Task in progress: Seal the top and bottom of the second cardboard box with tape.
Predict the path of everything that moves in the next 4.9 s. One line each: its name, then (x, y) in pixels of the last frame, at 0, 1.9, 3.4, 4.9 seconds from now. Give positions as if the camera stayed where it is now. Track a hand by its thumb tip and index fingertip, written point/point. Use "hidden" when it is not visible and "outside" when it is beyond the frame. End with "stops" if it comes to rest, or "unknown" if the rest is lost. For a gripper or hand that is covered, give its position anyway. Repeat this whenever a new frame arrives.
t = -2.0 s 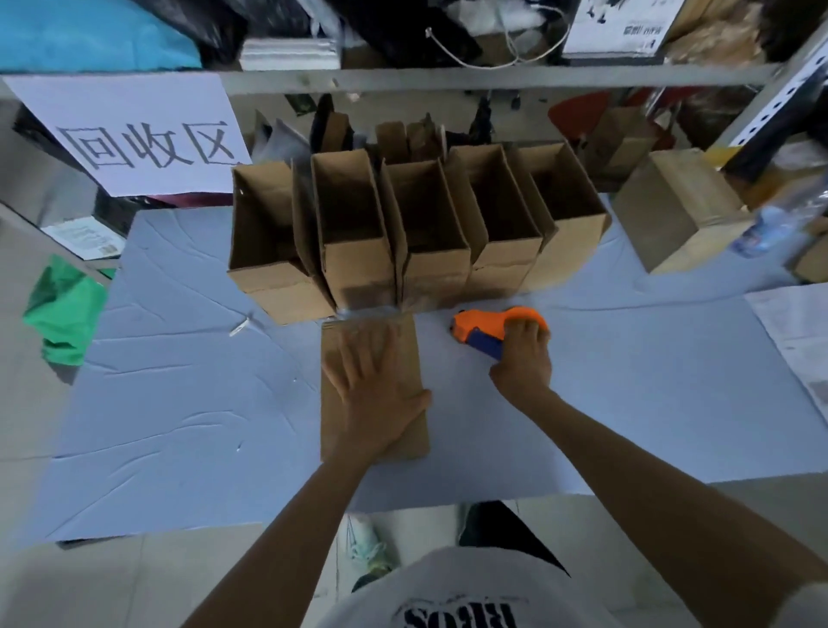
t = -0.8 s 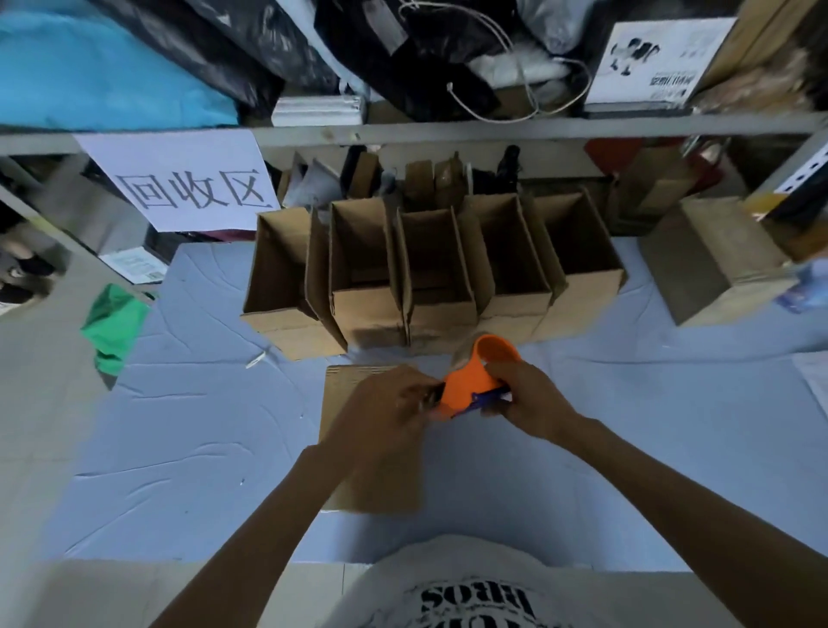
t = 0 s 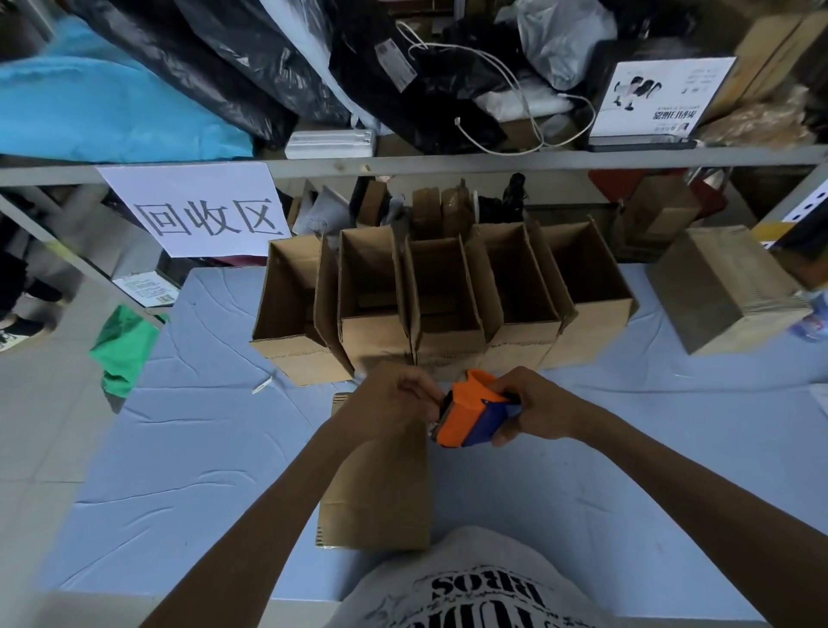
orange and blue tape dispenser: (474, 410) (484, 385) (448, 375) (475, 385)
left hand: (430, 400)/(440, 397) (387, 377)/(377, 344) (396, 374)/(399, 373) (394, 381)/(388, 385)
right hand: (492, 439)/(479, 418) (503, 403)/(494, 379) (442, 406)/(449, 346) (463, 401)/(459, 350)

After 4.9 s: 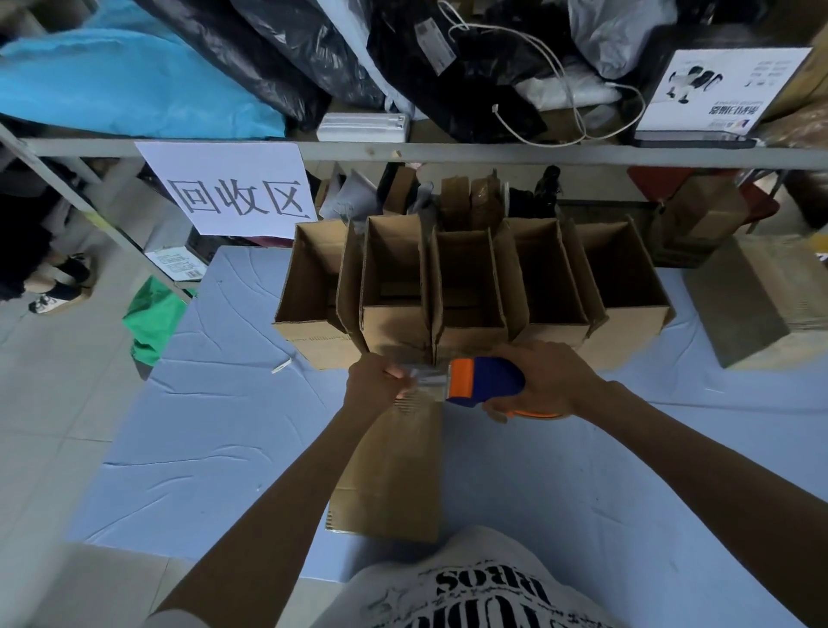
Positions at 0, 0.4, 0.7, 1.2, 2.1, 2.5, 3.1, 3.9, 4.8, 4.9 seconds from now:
closed brown cardboard box: (387, 465) (387, 465) (387, 465) (387, 461) (357, 471) (357, 461) (363, 457) (366, 465) (367, 461) (376, 456)
orange and blue tape dispenser: (494, 385) (491, 387) (493, 388) (488, 392) (395, 382) (413, 380) (493, 410) (488, 426) (504, 416) (505, 432)
left hand: (412, 373)/(405, 377) (409, 377)/(408, 376) (404, 375)/(385, 365) (441, 428)/(385, 367) (422, 431)/(342, 369) (415, 443)/(352, 371) (410, 438)/(361, 366) (413, 454)/(367, 374) (410, 429)/(340, 375) (414, 418)/(345, 375)
right hand: (481, 399)/(480, 347) (475, 403)/(472, 348) (477, 404)/(474, 348) (472, 405)/(469, 353) (375, 382)/(395, 345) (396, 385)/(414, 349) (472, 423)/(482, 387) (472, 425)/(476, 404) (479, 432)/(483, 402) (452, 401)/(457, 390)

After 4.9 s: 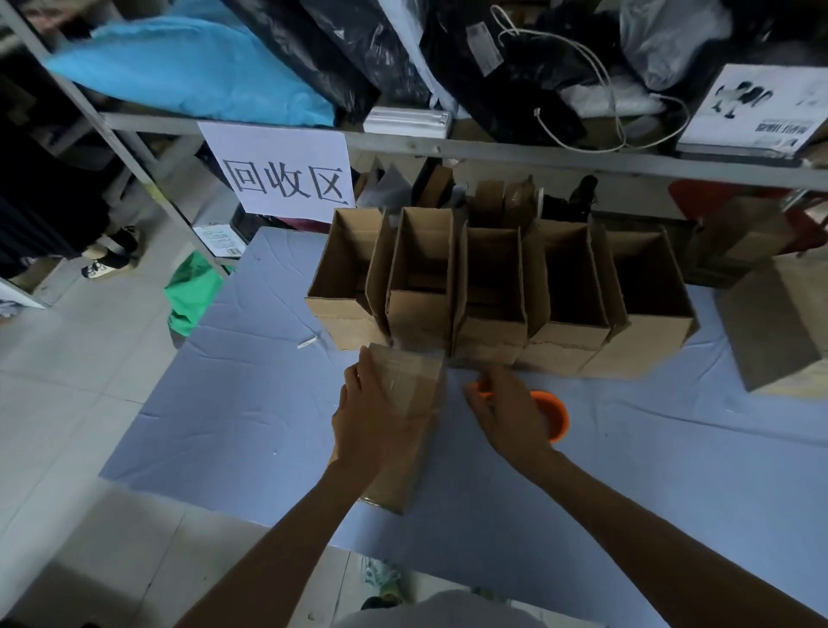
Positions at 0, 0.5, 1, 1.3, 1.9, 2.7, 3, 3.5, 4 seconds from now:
closed brown cardboard box: (389, 427) (406, 427) (405, 418) (407, 416) (408, 416) (409, 419) stops
left hand: (429, 399)/(367, 352) (382, 368)/(365, 354) (383, 377)/(372, 359) (373, 362)/(372, 356) (370, 359)/(370, 361) (371, 353)/(371, 359) (378, 341)/(369, 337) (372, 354)/(373, 339) (382, 352)/(383, 356)
right hand: (466, 386)/(472, 378) (447, 358)/(448, 349) (439, 370)/(437, 362) (443, 366)/(445, 346) (444, 358)/(445, 345) (436, 350)/(439, 358) (437, 349)/(441, 345) (440, 350)/(438, 342) (422, 354)/(421, 336)

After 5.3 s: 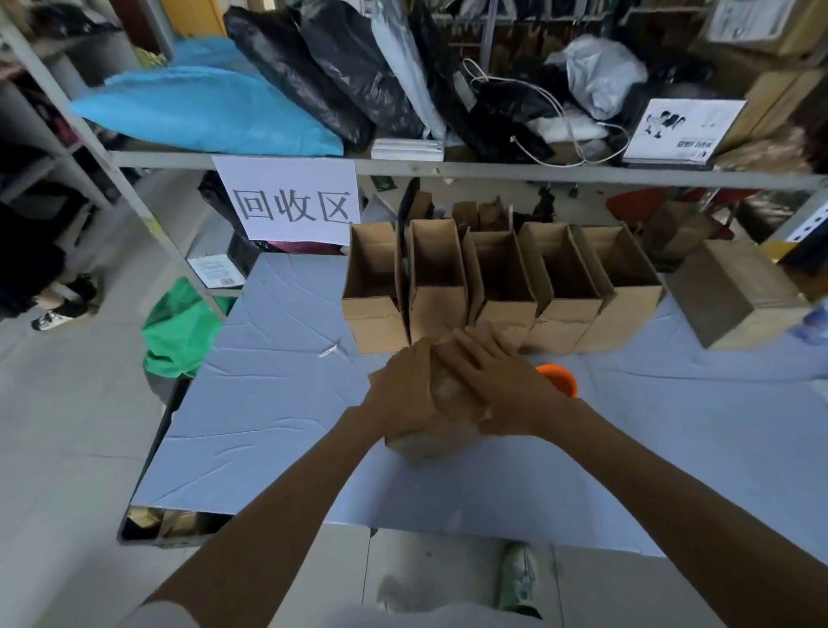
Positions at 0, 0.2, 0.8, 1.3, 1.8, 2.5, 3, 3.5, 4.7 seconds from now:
closed brown cardboard box: (437, 404) (434, 401) (452, 408) (455, 408) (428, 421) stops
orange and blue tape dispenser: (543, 382) (543, 382) (543, 382) (543, 382) (533, 381) (537, 381) (553, 369) (539, 374) (520, 358)
left hand: (446, 407)/(428, 340) (438, 405)/(431, 327) (458, 379)/(398, 344) (493, 381)/(435, 345) (474, 402)/(423, 361) (477, 376)/(486, 376) (484, 360)/(490, 352) (511, 366)/(515, 364) (471, 346)/(480, 351)
right hand: (467, 422)/(442, 343) (457, 414)/(444, 344) (471, 400)/(481, 392) (502, 398)/(511, 391) (522, 393)/(537, 391) (541, 410)/(551, 394) (558, 397)/(567, 383) (549, 404)/(556, 386) (522, 382)/(525, 344)

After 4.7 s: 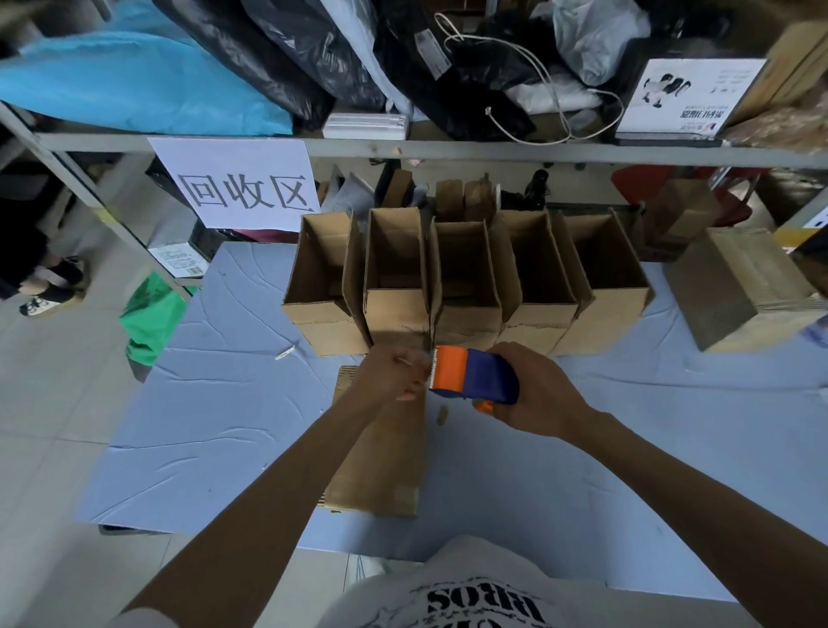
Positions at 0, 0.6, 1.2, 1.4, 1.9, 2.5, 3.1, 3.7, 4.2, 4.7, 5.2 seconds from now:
closed brown cardboard box: (375, 440) (375, 440) (375, 440) (375, 440) (375, 440) (375, 441) (381, 439) (394, 437) (364, 432) stops
orange and blue tape dispenser: (475, 377) (461, 366) (505, 368) (503, 366) (501, 366) (499, 367) (508, 376) (458, 364) (428, 360) (488, 378) (480, 379)
left hand: (420, 361)/(426, 370) (407, 356)/(411, 360) (405, 364)/(394, 367) (404, 361)/(397, 360) (403, 356)/(394, 359) (397, 363)/(398, 359) (437, 389)/(385, 354) (401, 377)/(382, 350) (416, 403)/(374, 346) (418, 391)/(374, 350) (420, 390)/(370, 344)
right hand: (475, 404)/(482, 359) (452, 392)/(462, 345) (493, 386)/(500, 345) (490, 382)/(497, 343) (488, 382)/(496, 347) (487, 384)/(493, 347) (496, 393)/(498, 354) (434, 375)/(448, 338) (407, 370)/(426, 342) (472, 400)/(479, 362) (460, 396)/(474, 361)

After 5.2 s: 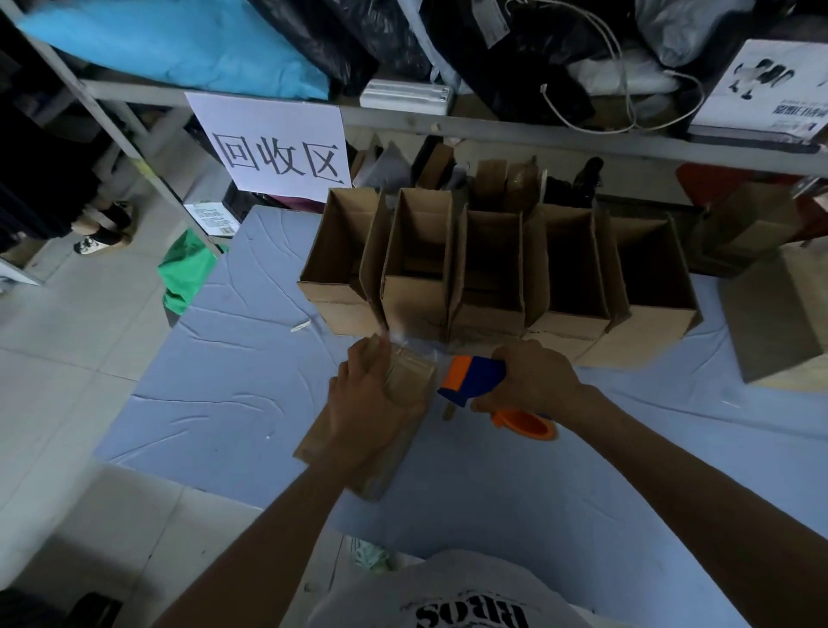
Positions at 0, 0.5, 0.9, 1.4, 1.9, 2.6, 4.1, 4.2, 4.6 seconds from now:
closed brown cardboard box: (369, 420) (369, 421) (367, 421) (369, 421) (365, 418) (378, 422) (391, 416) stops
orange and blue tape dispenser: (489, 390) (474, 384) (475, 385) (481, 379) (514, 377) (507, 404) stops
left hand: (426, 388)/(381, 334) (424, 400)/(384, 338) (425, 399)/(382, 336) (428, 402)/(387, 340) (419, 388)/(377, 338) (392, 372)/(339, 336) (373, 357)/(365, 344) (371, 356)/(358, 354) (365, 351)/(363, 363)
right hand: (467, 402)/(488, 365) (456, 388)/(476, 351) (460, 398)/(487, 375) (462, 382)/(481, 375) (520, 397)/(519, 363) (405, 364)/(411, 354) (425, 360)/(430, 361) (426, 361)/(432, 362) (427, 352)/(428, 364)

